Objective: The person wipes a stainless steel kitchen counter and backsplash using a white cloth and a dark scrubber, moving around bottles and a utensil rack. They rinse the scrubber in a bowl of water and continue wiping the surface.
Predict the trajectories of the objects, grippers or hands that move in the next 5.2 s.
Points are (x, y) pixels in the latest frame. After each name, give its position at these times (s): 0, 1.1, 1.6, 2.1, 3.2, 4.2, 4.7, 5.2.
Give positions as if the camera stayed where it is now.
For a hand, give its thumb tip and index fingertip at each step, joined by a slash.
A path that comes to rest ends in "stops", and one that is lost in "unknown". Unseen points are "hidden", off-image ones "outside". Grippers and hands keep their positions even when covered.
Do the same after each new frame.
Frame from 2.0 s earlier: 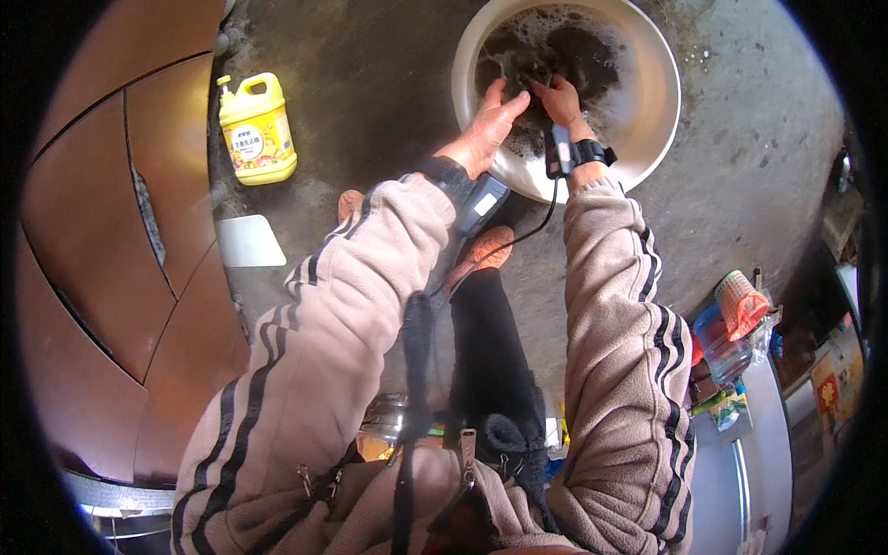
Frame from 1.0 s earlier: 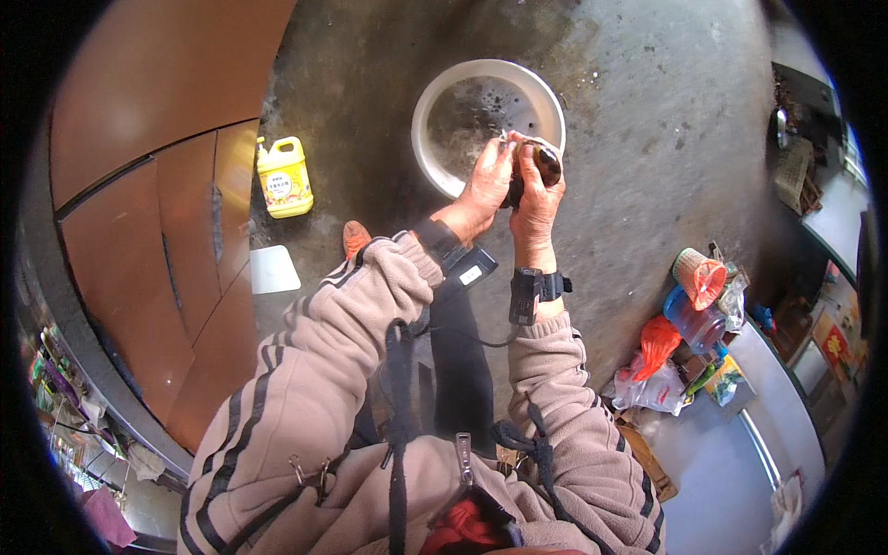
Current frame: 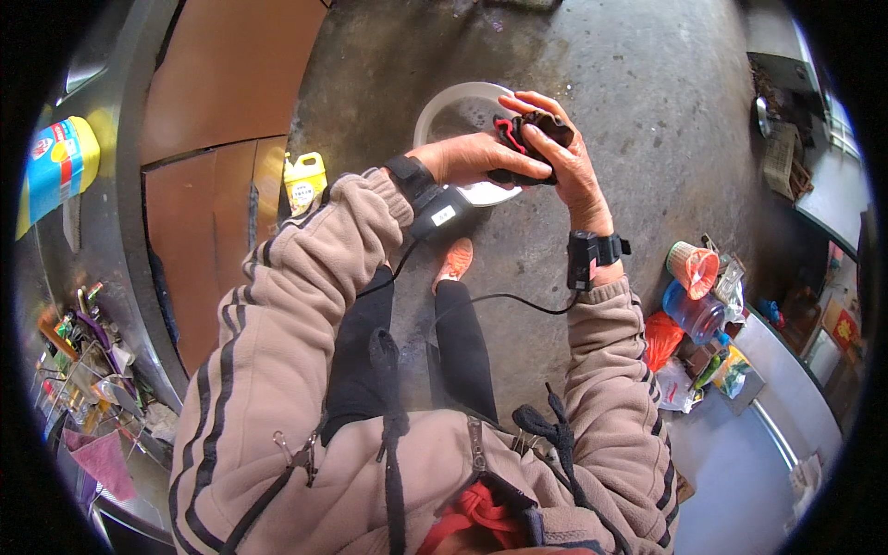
black cloth with red trim: (519, 143) (533, 180) (550, 148) (571, 177) (585, 152) (548, 125) (484, 72) (175, 199)
brown leopard-print cloth: (549, 132) (576, 144) (558, 141) (594, 154) (609, 120) (556, 117) (497, 118) (136, 182)
left hand: (540, 169)/(548, 166) (568, 194)/(563, 174) (548, 148)/(542, 128) (576, 219)/(567, 206) (602, 152)/(599, 160) (541, 129)/(528, 111) (491, 142)/(491, 75) (143, 236)/(133, 151)
right hand: (530, 128)/(521, 103) (587, 122)/(554, 70) (596, 102)/(582, 97) (657, 115)/(574, 53) (694, 96)/(596, 20) (577, 82)/(568, 79) (561, 116)/(528, 94) (183, 140)/(192, 130)

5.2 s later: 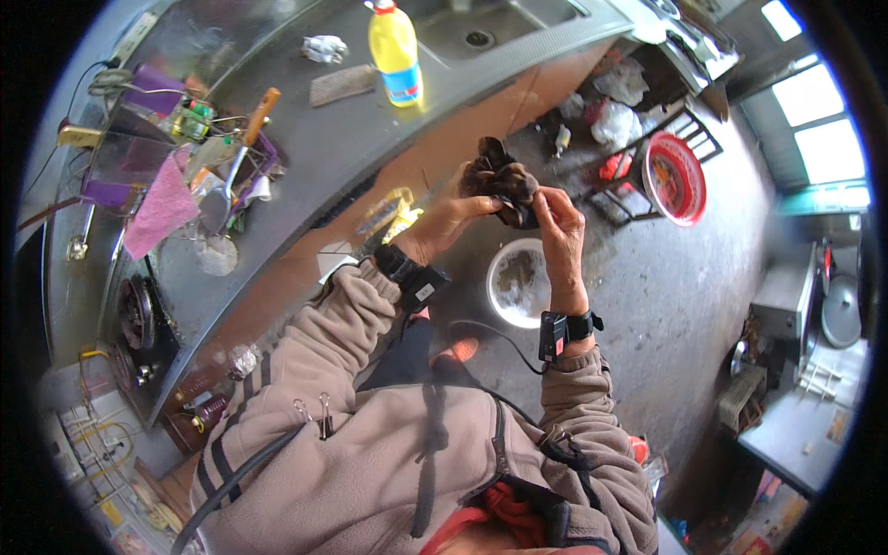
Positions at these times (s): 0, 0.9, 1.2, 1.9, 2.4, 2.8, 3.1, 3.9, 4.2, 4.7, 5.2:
black cloth with red trim: (511, 205) (316, 147) (268, 156) (228, 53) outside outside (217, 36) (182, 37) (177, 47) (182, 47) (171, 65)
brown leopard-print cloth: (499, 182) (309, 163) (269, 194) (206, 246) (202, 346) (228, 361) (235, 356) (232, 343) (234, 334) (230, 332) (245, 334)
left hand: (501, 202)/(512, 176) (296, 153)/(321, 138) (240, 190)/(257, 166) (181, 252)/(197, 225) (184, 356)/(191, 336) (211, 371)/(217, 356) (216, 366)/(224, 351) (213, 350)/(222, 336) (214, 341)/(224, 327) (212, 338)/(222, 324) (225, 340)/(235, 328)
right hand: (533, 199)/(526, 194) (330, 151)/(319, 141) (288, 146)/(277, 138) (239, 41)/(231, 25) outside (201, 1)/outside (218, 52)/(213, 51) (197, 47)/(175, 44) (195, 59)/(172, 60) (201, 55)/(180, 58) (188, 70)/(170, 79)

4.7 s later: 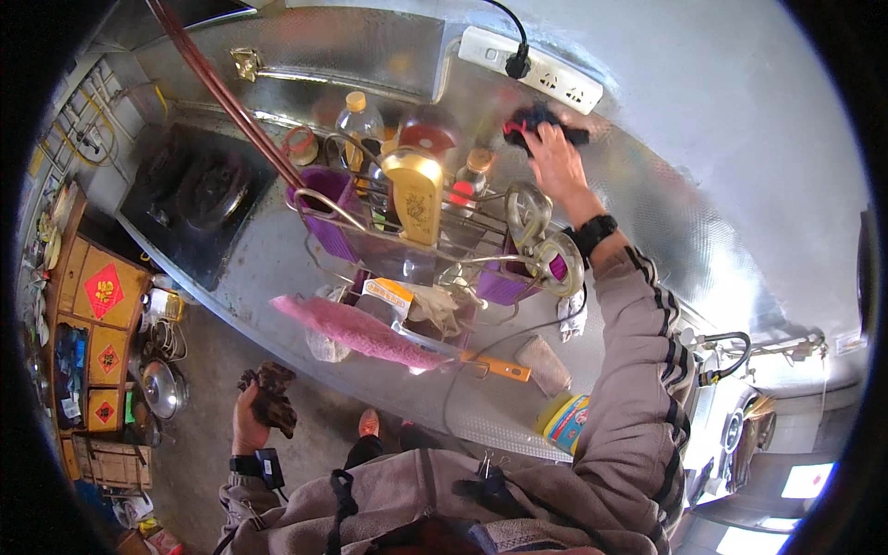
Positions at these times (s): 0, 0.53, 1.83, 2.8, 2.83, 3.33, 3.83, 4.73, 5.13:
black cloth with red trim: (541, 128) (515, 119) (539, 169) (587, 136) (587, 133) (589, 143) (560, 199) (590, 234) (661, 255)
brown leopard-print cloth: (272, 397) (279, 405) (283, 401) (284, 395) (285, 395) (287, 403) (285, 402) (286, 392) (295, 389)
left hand: (253, 383)/(269, 373) (259, 389)/(274, 381) (264, 386)/(279, 381) (265, 379)/(281, 373) (267, 378)/(282, 372) (271, 386)/(286, 378) (268, 384)/(283, 378) (271, 372)/(288, 370) (283, 367)/(299, 364)
right hand: (534, 162)/(526, 133) (512, 152)/(496, 126) (535, 205)/(529, 179) (567, 179)/(576, 143) (564, 179)/(573, 142) (564, 176)/(579, 143) (544, 240)/(549, 215) (573, 253)/(583, 243) (645, 260)/(656, 262)

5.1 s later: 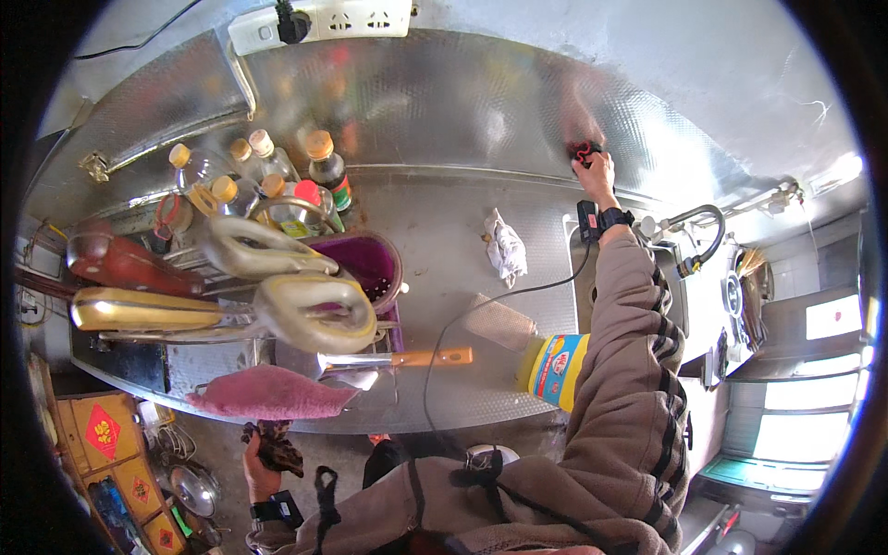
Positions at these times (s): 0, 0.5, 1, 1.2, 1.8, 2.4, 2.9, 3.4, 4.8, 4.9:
black cloth with red trim: (587, 151) (453, 79) (322, 68) (325, 87) (324, 78) (351, 91) (373, 117) (349, 123) (428, 195) (445, 188)
brown leopard-print cloth: (276, 447) (277, 445) (280, 467) (280, 468) (283, 470) (277, 475) (281, 471) (279, 473) (278, 465) (274, 468)
left hand: (254, 432)/(268, 421) (253, 437)/(266, 424) (256, 461)/(267, 447) (256, 464)/(266, 450) (258, 467)/(268, 451) (252, 470)/(263, 457) (257, 466)/(267, 453) (257, 468)/(269, 456) (252, 459)/(267, 448) (250, 460)/(264, 450)
right hand: (571, 163)/(584, 160) (468, 122)/(460, 91) (354, 101)/(324, 84) (344, 113)/(323, 103) (333, 111)/(316, 102) (356, 120)/(341, 109) (386, 138)/(369, 134) (359, 149)/(346, 144) (416, 225)/(417, 212) (432, 222)/(433, 205)

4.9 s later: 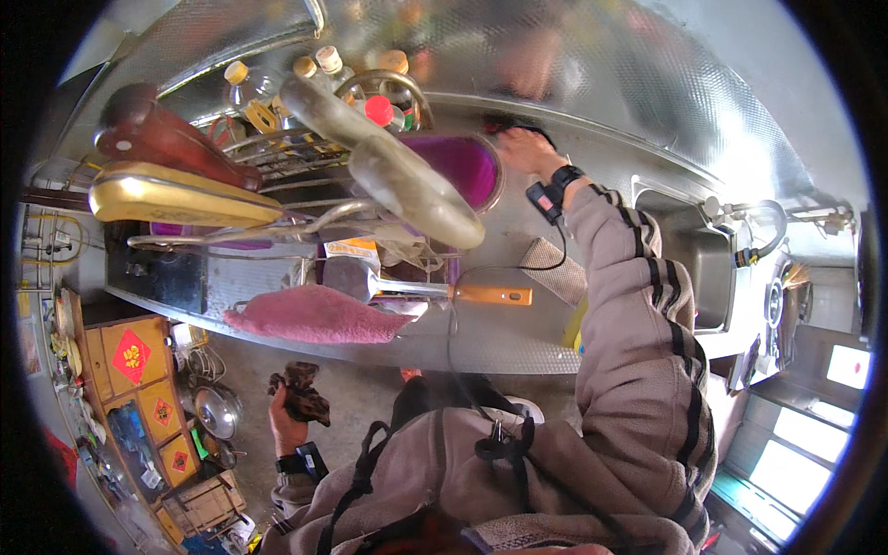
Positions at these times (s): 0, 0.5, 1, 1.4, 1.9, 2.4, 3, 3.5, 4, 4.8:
black cloth with red trim: (516, 129) (524, 131) (521, 152) (513, 172) (541, 196) (556, 203) (492, 206) (520, 244) (535, 252) (523, 279)
brown leopard-print cloth: (302, 394) (304, 392) (304, 392) (304, 389) (296, 384) (290, 383) (291, 389) (295, 383) (289, 381) (264, 349)
metal spatula with wooden handle: (436, 291) (436, 291) (436, 291) (436, 291) (436, 291) (436, 291) (436, 291) (436, 291) (436, 291) (490, 297)
left hand: (279, 385)/(295, 375) (282, 382)/(299, 374) (280, 381)/(298, 372) (280, 376)/(298, 367) (276, 371)/(291, 360) (269, 372)/(287, 364) (274, 375)/(288, 369) (275, 368)/(290, 361) (269, 365)/(285, 358) (249, 338)/(256, 318)
right hand: (500, 161)/(502, 145) (499, 159)/(503, 146) (491, 178)/(490, 175) (513, 194)/(505, 180) (542, 212)/(533, 202) (552, 217)/(550, 206) (502, 223)/(489, 206) (525, 256)/(521, 242) (542, 260)/(537, 252) (559, 229)/(558, 215)

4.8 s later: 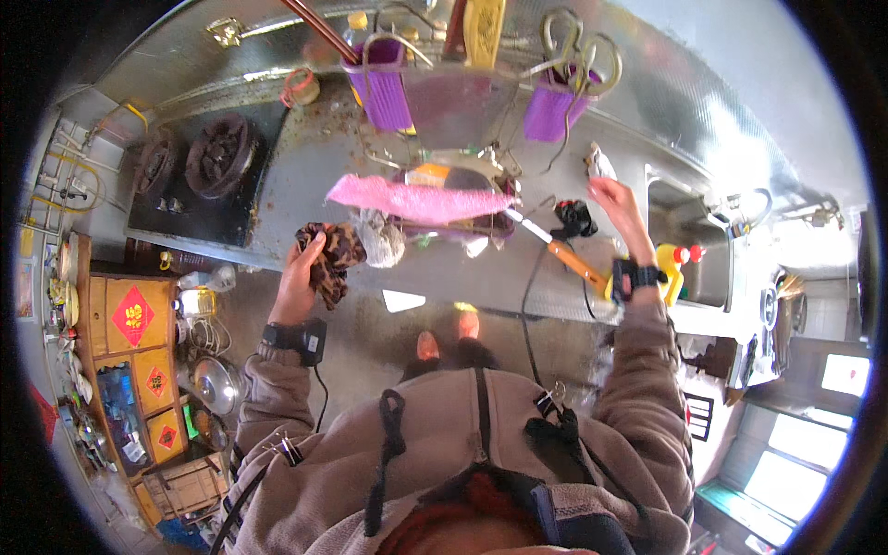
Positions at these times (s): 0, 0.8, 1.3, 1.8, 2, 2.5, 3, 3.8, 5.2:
brown leopard-print cloth: (332, 258) (336, 297) (347, 298) (351, 298) (354, 295) (363, 291) (332, 260) (353, 228) (415, 179)
wire utensil rack with purple cups: (451, 132) (451, 132) (451, 132) (451, 132) (451, 132) (451, 132) (451, 132) (453, 139) (518, 111)
metal spatula with wooden handle: (541, 236) (533, 224) (541, 233) (547, 226) (548, 230) (546, 227) (533, 218) (528, 209) (578, 196)
left hand: (322, 242)/(329, 229) (324, 275)/(337, 270) (337, 275)/(349, 272) (340, 276)/(353, 271) (342, 274)/(356, 270) (357, 272)/(370, 267) (329, 242)/(338, 227) (378, 200)/(377, 186) (417, 143)/(415, 140)
right hand: (592, 192)/(590, 183) (604, 169)/(600, 166) (569, 231)/(555, 238) (595, 232)/(585, 223) (602, 244)/(594, 236) (616, 219)/(615, 221) (603, 192)/(597, 177) (575, 108)/(582, 66) (652, 69)/(648, 43)

